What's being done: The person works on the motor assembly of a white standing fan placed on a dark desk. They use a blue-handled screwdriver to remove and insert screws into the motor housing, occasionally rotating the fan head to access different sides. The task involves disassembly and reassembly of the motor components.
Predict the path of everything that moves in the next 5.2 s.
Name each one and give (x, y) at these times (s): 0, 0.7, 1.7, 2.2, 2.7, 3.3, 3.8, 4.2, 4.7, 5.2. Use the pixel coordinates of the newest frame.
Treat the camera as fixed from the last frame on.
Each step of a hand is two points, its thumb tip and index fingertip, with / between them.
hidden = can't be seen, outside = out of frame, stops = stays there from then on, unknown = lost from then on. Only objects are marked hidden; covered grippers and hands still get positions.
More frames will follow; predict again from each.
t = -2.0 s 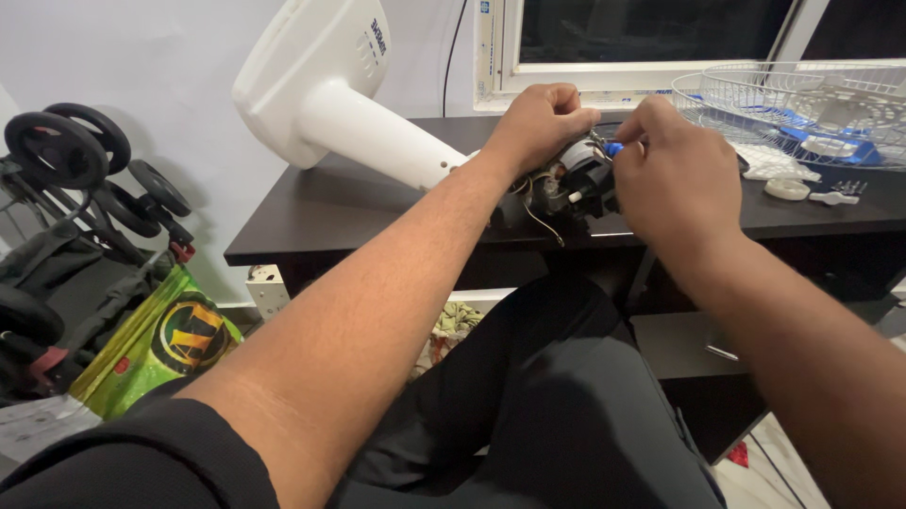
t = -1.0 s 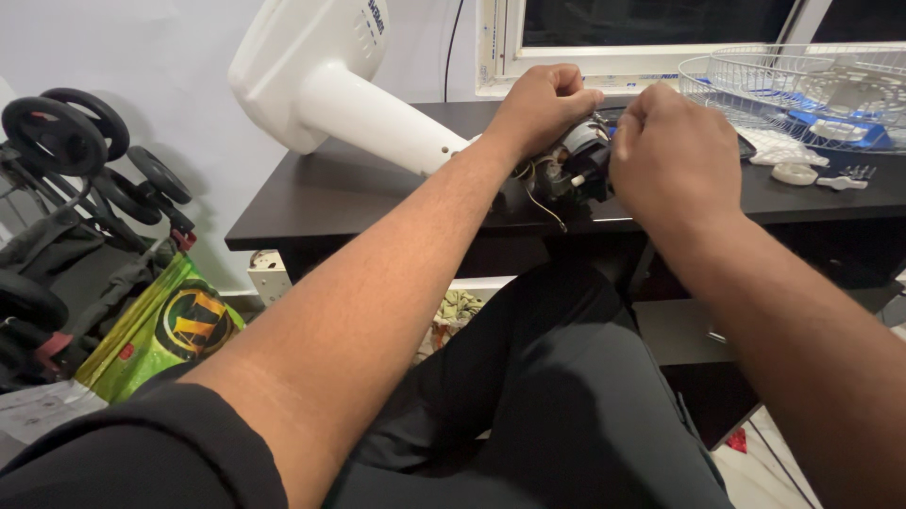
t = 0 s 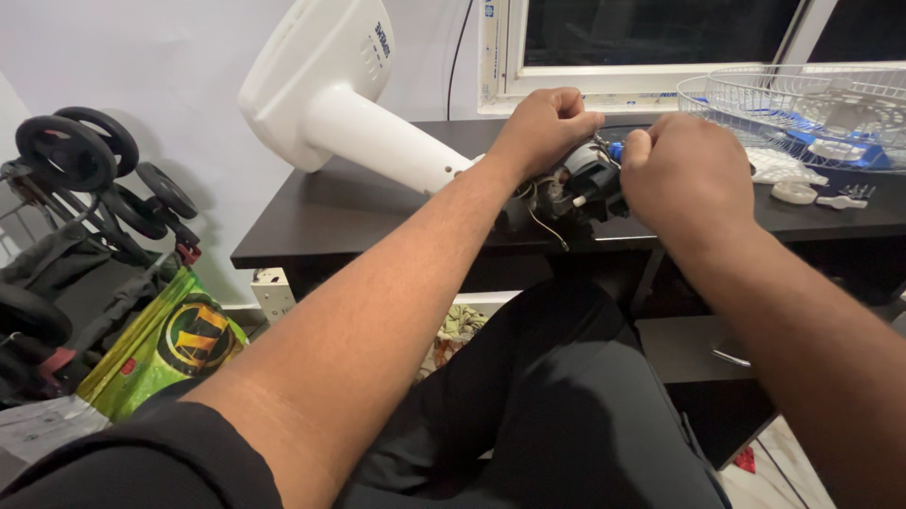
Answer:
left hand: (599, 120)/(568, 135) (601, 117)/(586, 138) (600, 119)/(582, 141) stops
right hand: (636, 137)/(648, 159) (635, 139)/(631, 138) (632, 143)/(634, 155) (627, 144)/(630, 143) (629, 140)/(642, 150) (633, 144)/(636, 158) (629, 150)/(627, 167) (625, 148)/(622, 157) (636, 146)/(631, 154) (635, 152)/(630, 157)

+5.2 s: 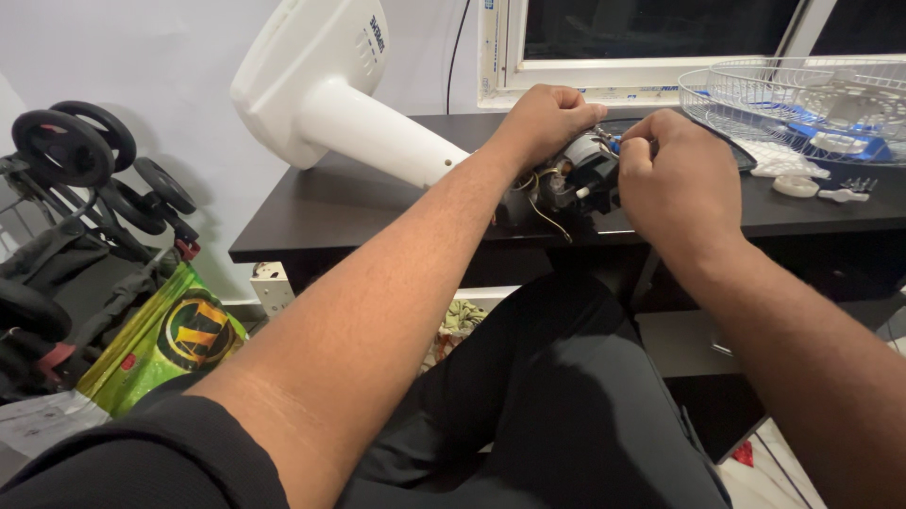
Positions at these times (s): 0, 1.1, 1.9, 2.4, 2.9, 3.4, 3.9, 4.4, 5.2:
right hand: (637, 142)/(631, 147) (636, 133)/(629, 166) (627, 132)/(630, 150) (629, 147)/(633, 145) (631, 132)/(642, 154) (683, 126)/(666, 135) (659, 186)/(674, 185) (617, 128)/(616, 149) (611, 126)/(611, 148)

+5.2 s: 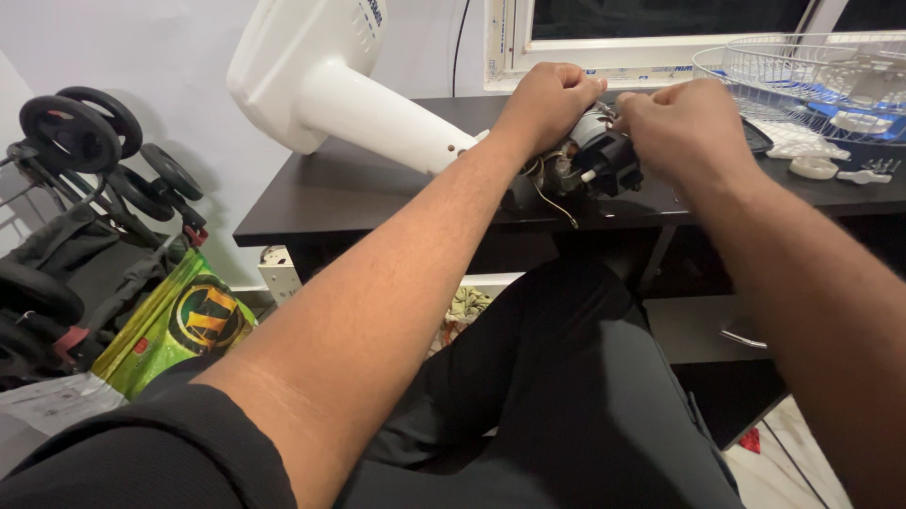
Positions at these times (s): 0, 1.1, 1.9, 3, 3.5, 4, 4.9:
right hand: (624, 106)/(625, 130) (615, 108)/(632, 122) (615, 117)/(627, 129) (743, 127)/(744, 154) unknown

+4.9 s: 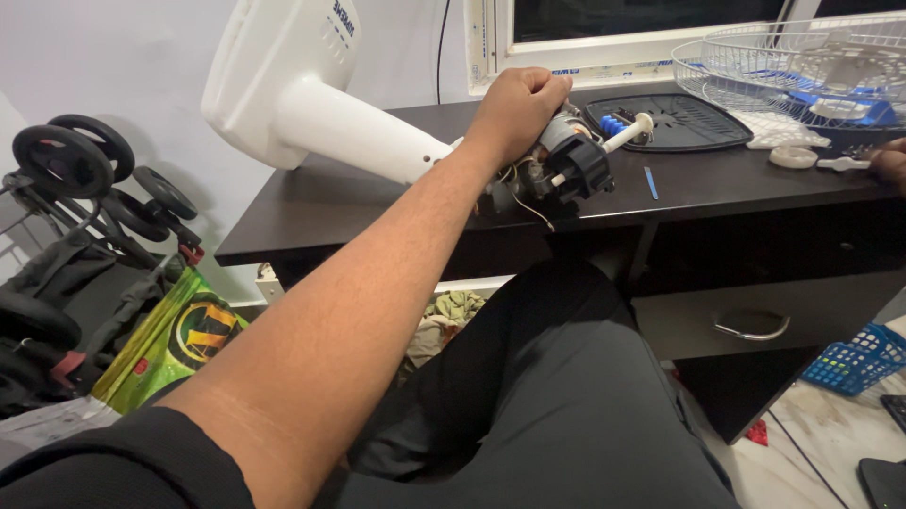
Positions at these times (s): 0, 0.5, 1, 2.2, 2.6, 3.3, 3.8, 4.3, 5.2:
white fan with exposed motor: (378, 143) (377, 142) (382, 138) (400, 132) stops
right hand: (857, 153)/(847, 174) (860, 157)/(846, 180) (855, 155)/(848, 166) (890, 136)/(888, 150) (842, 142)/(843, 154) (833, 156)/(830, 161) (833, 157)/(842, 166) (845, 151)/(850, 170) (846, 155)/(843, 169)

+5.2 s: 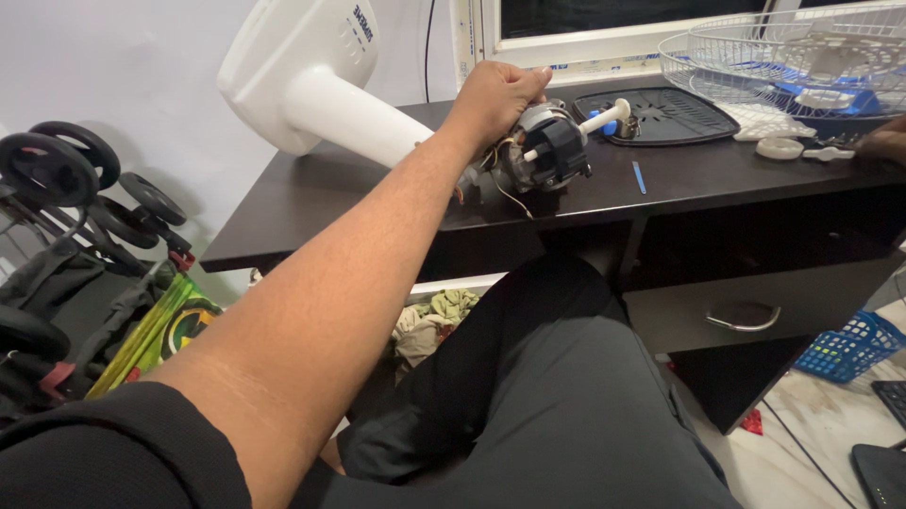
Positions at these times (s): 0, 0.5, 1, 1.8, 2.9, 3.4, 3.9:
right hand: (828, 145)/(826, 159) (850, 141)/(842, 150) (855, 137)/(841, 143) (840, 142)/(838, 163) (844, 146)/(843, 163) (845, 149)/(841, 163) (846, 148)/(849, 159)

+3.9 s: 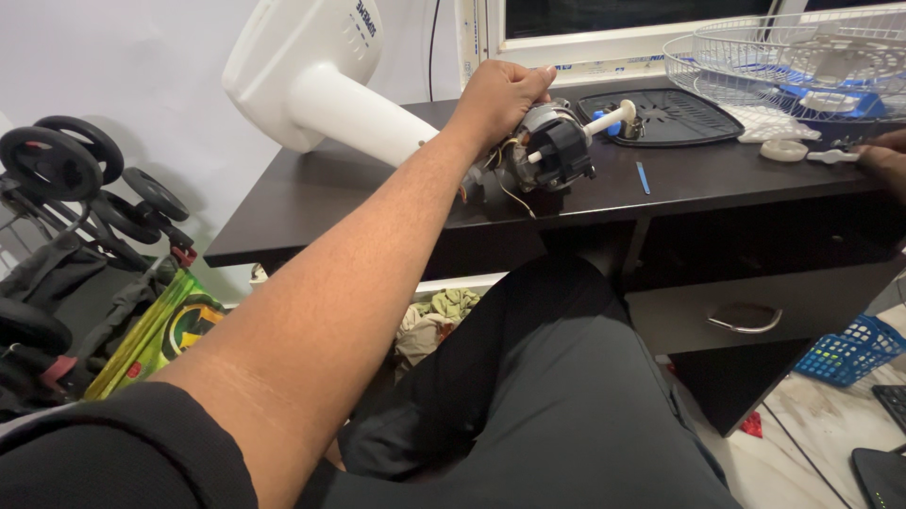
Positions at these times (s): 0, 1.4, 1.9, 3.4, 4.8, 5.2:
white fan with exposed motor: (386, 129) (389, 127) (392, 124) (448, 90) (515, 69) (516, 73)
left hand: (552, 70)/(545, 113) (526, 79)/(506, 109) (492, 85)/(482, 94) (477, 73)/(499, 101) (486, 79)/(506, 117) (480, 81)/(499, 119)
right hand: (852, 151)/(854, 162) (555, 101)/(587, 84) (523, 136)/(538, 112) (514, 183)/(526, 76) (519, 190)/(556, 69) (507, 169)/(552, 92)

